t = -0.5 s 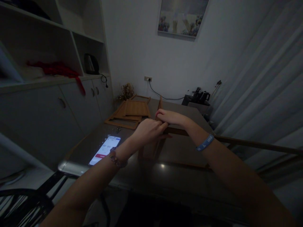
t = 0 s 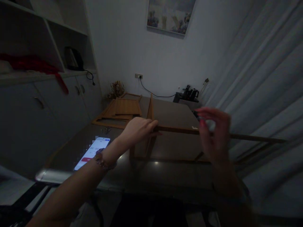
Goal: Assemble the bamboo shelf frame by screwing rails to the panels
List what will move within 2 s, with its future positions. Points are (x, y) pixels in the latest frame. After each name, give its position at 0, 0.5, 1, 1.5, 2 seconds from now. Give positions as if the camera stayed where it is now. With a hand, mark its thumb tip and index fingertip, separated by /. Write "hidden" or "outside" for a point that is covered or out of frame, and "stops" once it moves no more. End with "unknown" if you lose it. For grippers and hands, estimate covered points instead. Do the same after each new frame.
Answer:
ladder-shaped bamboo side frame: (194, 132) (197, 132) (201, 133) stops
right hand: (200, 127)/(201, 114) (216, 173)/(219, 172) (205, 173)/(206, 177) (164, 146)/(164, 145) (160, 147)/(161, 146)

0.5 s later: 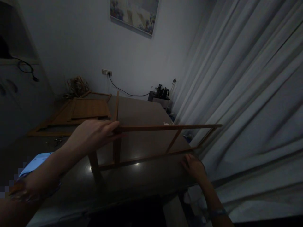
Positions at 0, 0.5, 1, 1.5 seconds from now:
right hand: (182, 160)/(184, 159) (174, 163)/(174, 166) (135, 146)/(136, 146) (131, 148)/(132, 147)

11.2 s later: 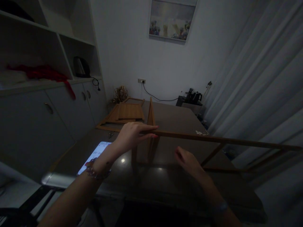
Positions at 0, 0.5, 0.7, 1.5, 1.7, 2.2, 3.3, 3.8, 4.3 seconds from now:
ladder-shaped bamboo side frame: (203, 138) (200, 138) (199, 137) (199, 137) (199, 137) (199, 138) (198, 138) stops
small metal hex key: hidden (163, 137) (161, 137) (159, 139) (159, 139) (157, 140) (157, 140) (156, 140) (155, 138)
right hand: (175, 154)/(175, 156) (167, 143)/(164, 143) (165, 144)/(164, 146) (163, 146)/(161, 145) (162, 147)/(159, 142) (161, 144)/(159, 134) (158, 141)/(157, 131) (155, 143)/(152, 134) (156, 144)/(151, 147)

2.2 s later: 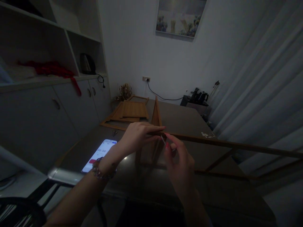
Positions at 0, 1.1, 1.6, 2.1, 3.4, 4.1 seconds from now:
right hand: (168, 147)/(167, 136) (166, 144)/(165, 132) (162, 145)/(159, 136) (164, 146)/(158, 149) (160, 151)/(161, 146) (158, 150)/(153, 148)

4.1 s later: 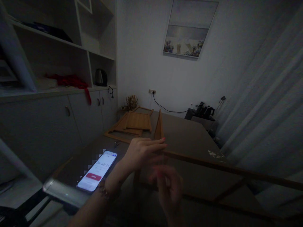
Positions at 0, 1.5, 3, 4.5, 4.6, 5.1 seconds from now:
right hand: (158, 172)/(153, 169) (155, 166)/(152, 160) (163, 177)/(157, 164) (163, 168)/(158, 162) (163, 170)/(158, 165) (163, 172)/(161, 163)

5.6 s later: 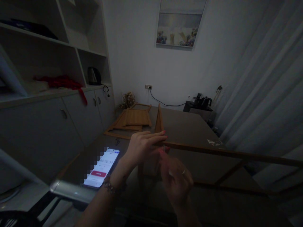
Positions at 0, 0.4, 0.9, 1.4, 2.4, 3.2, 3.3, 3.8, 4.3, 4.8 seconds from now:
right hand: (163, 163)/(160, 153) (165, 169)/(156, 157) (158, 167)/(160, 164) (163, 160)/(160, 154) (161, 161)/(156, 149) (167, 155)/(162, 147) (171, 155)/(166, 146) (168, 165)/(161, 156) (165, 161)/(163, 152) (160, 162)/(155, 149)

